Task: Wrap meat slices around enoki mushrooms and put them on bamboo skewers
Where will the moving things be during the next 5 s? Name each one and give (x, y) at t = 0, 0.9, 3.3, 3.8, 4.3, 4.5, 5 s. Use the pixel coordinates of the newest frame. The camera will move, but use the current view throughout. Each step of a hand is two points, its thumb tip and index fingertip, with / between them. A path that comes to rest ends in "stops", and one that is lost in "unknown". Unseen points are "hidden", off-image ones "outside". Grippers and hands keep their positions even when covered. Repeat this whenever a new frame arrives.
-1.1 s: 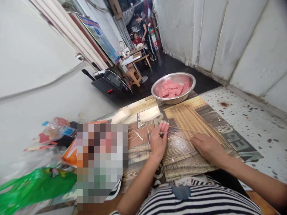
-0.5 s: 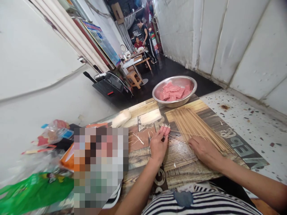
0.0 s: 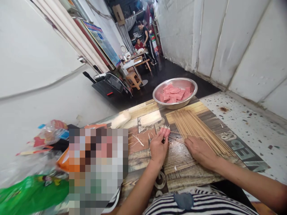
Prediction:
skewered row of meat and enoki rolls: (165, 132) (165, 132) (102, 151) stops
bamboo skewer: (178, 141) (171, 137) hidden hidden hidden hidden hidden
pink meat slice: hidden hidden hidden hidden (166, 86) (163, 113) (166, 144)
left hand: (166, 136)/(168, 129) (167, 137)/(168, 129) (150, 166)/(152, 160) unknown
right hand: (189, 144)/(186, 146) (179, 138)/(177, 141) (179, 89)/(182, 91) unknown

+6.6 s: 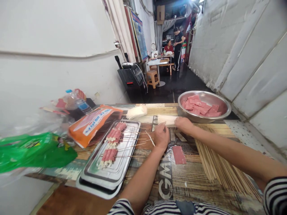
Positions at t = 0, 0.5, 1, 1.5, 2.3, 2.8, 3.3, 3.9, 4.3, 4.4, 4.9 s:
small bunch of enoki mushrooms: (170, 125) (171, 123) (178, 115) (184, 119) (186, 125) (180, 142) (179, 152) (178, 156) (178, 155) (178, 155) hidden
left hand: (165, 127)/(166, 122) (168, 124)/(169, 118) (181, 114)/(185, 114) (185, 122)/(182, 127) (184, 130)/(189, 123) (182, 141)/(182, 139) (179, 156)/(181, 156) (178, 164)/(180, 159) (179, 159)/(182, 158) (178, 158)/(182, 158) (176, 160)/(180, 157)
right hand: (178, 124)/(178, 124) (175, 120)/(175, 121) (179, 114)/(179, 117) (188, 120)/(187, 119) (183, 129)/(184, 131) (182, 142)/(182, 143) (181, 155)/(177, 156) (182, 162)/(180, 160) (179, 158)/(178, 159) (179, 157)/(178, 158) (177, 154)/(178, 156)

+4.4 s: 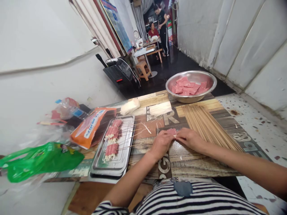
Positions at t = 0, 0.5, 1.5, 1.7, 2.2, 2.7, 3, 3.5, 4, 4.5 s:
left hand: (174, 138)/(178, 138) (173, 141)/(176, 137) (172, 139)/(174, 135) (171, 138)/(172, 137) (171, 135)/(172, 137) (171, 137)/(170, 135) (171, 136)/(171, 137) (170, 137)/(170, 135) (171, 134)/(169, 135) (170, 132)/(170, 133)
right hand: (176, 137)/(175, 139) (174, 136)/(175, 138) (170, 136)/(171, 138) (169, 135)/(172, 138) (172, 136)/(169, 136) (168, 136)/(172, 138) (170, 136)/(170, 136) (171, 135)/(173, 136) (170, 134)/(171, 134) (169, 132)/(171, 133)

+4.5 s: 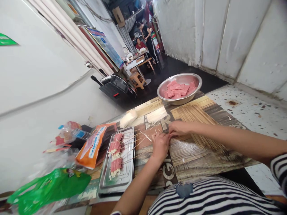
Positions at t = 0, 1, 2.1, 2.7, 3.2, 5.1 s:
pink meat slice: (170, 135) (170, 131) (171, 130) (171, 130) (171, 131) (179, 121)
bamboo skewer: hidden hidden (185, 143) (184, 142) (180, 139) hidden
left hand: (170, 136)/(171, 137) (171, 134)/(173, 132) (173, 131)/(173, 131) (173, 131)/(173, 133) (173, 132)/(173, 133) (168, 135)/(167, 127)
right hand: (170, 136)/(172, 136) (189, 119)/(193, 119) (193, 150)/(191, 150) (191, 150)/(189, 150) (188, 145)/(187, 146) unknown

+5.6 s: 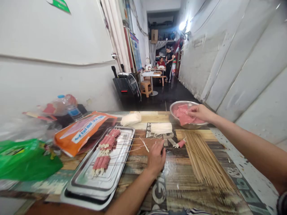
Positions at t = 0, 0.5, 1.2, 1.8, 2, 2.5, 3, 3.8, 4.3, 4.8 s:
pink meat slice: (185, 118) (177, 166) stops
small bunch of enoki mushrooms: hidden hidden hidden hidden hidden (164, 129) (166, 134) (172, 142) (172, 143) (176, 159)
left hand: (163, 149)/(165, 139) (163, 148)/(165, 141) (165, 150)/(169, 145) (167, 152)/(171, 149) (168, 153)/(172, 150) (169, 153)/(172, 150) (165, 144)/(168, 138) (172, 148)/(171, 153) (172, 144)/(175, 141) (177, 159)/(177, 157)
right hand: (187, 114)/(188, 117) (172, 154)/(176, 156) (170, 131)/(170, 131) (170, 129)/(171, 130) (169, 130)/(171, 131) (169, 129)/(170, 129) (171, 134)/(175, 137) (175, 149)/(177, 150) (173, 147)/(172, 148) (178, 160)/(177, 162)

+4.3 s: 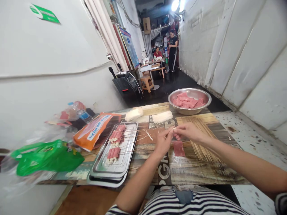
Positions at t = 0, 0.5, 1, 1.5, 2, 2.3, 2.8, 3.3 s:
small bunch of enoki mushrooms: (173, 130) (178, 143) (180, 151) (180, 152) (180, 150) hidden hidden hidden
left hand: (173, 131)/(176, 128) (179, 144)/(180, 142) (178, 152)/(181, 154) (180, 158)/(180, 155) (180, 152)/(182, 153) (178, 151)/(183, 152) (177, 151)/(181, 151) (177, 151)/(180, 153)
right hand: (173, 133)/(174, 135) (179, 144)/(180, 146) (182, 154)/(179, 155) (183, 157)/(182, 157) (180, 150)/(180, 152) (181, 148)/(183, 153) (181, 148)/(183, 151) (184, 156)/(176, 152)

